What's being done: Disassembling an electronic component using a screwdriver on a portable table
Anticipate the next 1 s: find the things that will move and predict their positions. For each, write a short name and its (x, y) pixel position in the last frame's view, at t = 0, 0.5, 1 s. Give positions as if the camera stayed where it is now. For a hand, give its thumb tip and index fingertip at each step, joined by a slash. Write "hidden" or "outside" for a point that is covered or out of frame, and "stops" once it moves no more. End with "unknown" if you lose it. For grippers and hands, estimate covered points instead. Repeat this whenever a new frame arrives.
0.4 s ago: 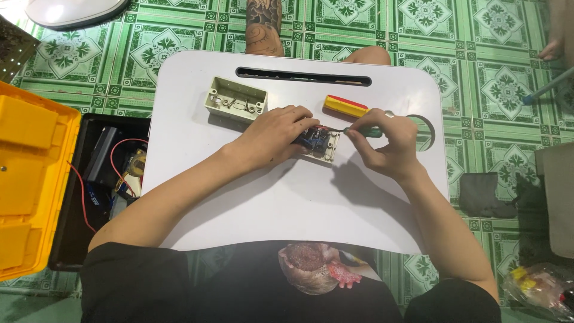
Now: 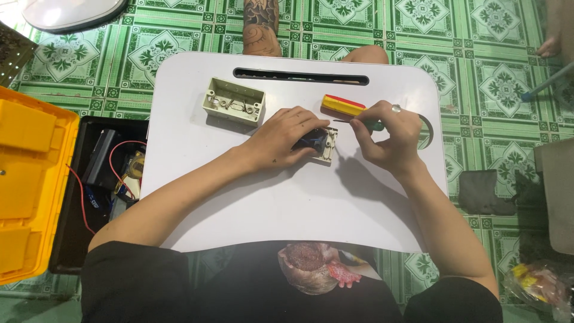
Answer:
left hand: (313, 151)/(327, 124) (311, 157)/(321, 135) (309, 156)/(317, 143)

